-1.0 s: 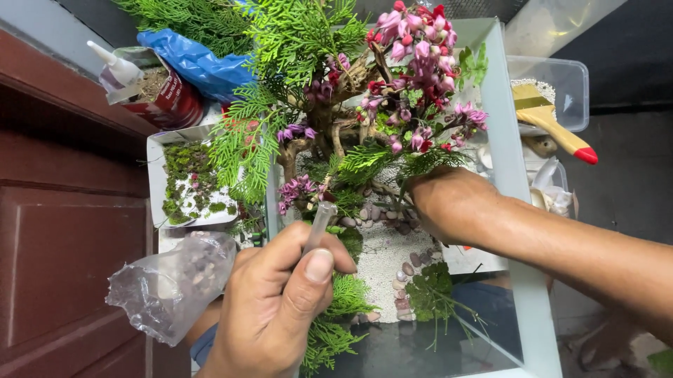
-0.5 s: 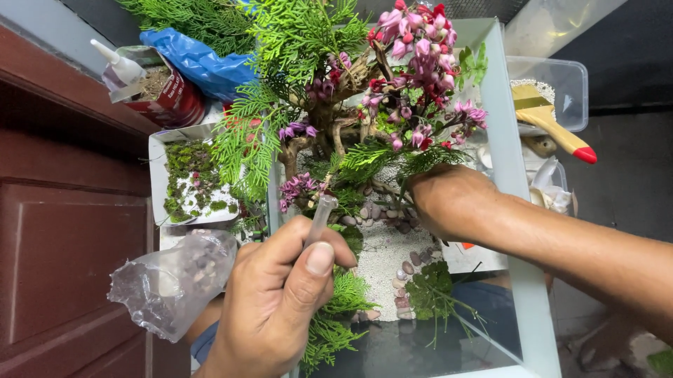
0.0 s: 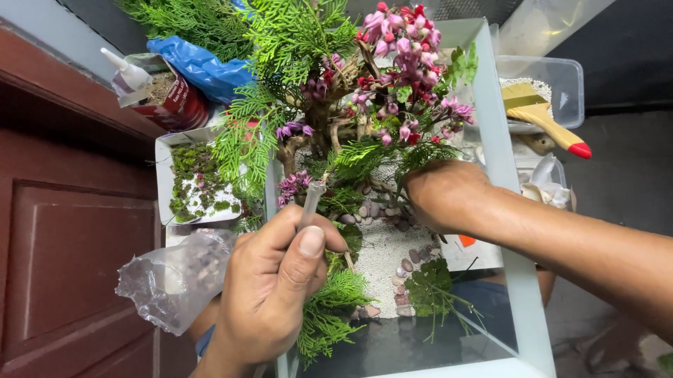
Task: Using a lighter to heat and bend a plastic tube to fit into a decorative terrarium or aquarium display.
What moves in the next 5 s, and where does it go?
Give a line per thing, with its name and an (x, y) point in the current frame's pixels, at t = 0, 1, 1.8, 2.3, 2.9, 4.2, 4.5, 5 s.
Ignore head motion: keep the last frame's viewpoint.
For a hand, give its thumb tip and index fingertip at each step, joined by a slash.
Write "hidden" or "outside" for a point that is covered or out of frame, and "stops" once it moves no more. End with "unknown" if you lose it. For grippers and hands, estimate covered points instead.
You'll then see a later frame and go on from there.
right hand: (444, 202)/(419, 189) (441, 202)/(424, 194) (405, 201)/(430, 200) (410, 202)/(434, 200) (435, 202)/(436, 206) (446, 203)/(435, 196) (450, 205)/(429, 190) (439, 200)/(427, 194)

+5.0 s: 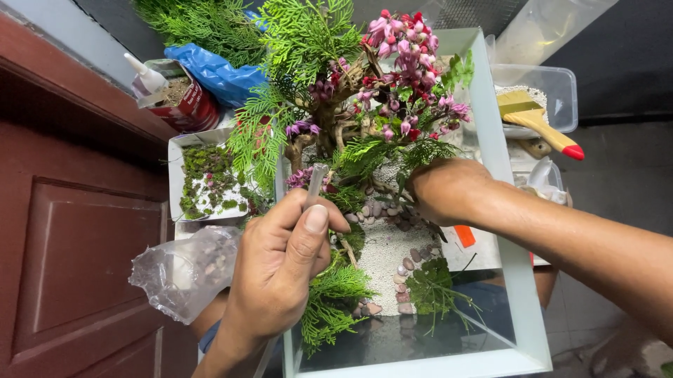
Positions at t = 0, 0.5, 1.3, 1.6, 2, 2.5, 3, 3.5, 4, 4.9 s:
clear plastic tube: (313, 191) (312, 191) (312, 189) (325, 193) (321, 192) (320, 192) (321, 193) (320, 193) (319, 218) (352, 231)
left hand: (319, 215)/(342, 232) (320, 214)/(341, 232) (320, 212)/(343, 229) (332, 215)/(354, 229) (329, 216)/(354, 227) (329, 214)/(353, 225) (329, 215)/(354, 226) (327, 213)/(353, 227) (361, 231)/(352, 241) (384, 248)/(370, 245)
right hand: (440, 199)/(428, 194) (437, 198)/(438, 207) (556, 166)/(551, 162) (572, 208)/(570, 209) (562, 248)/(563, 249) (540, 243)/(553, 237) (543, 240)/(543, 243) (563, 240)/(563, 239) (524, 223)/(511, 220) (399, 243)/(403, 225)

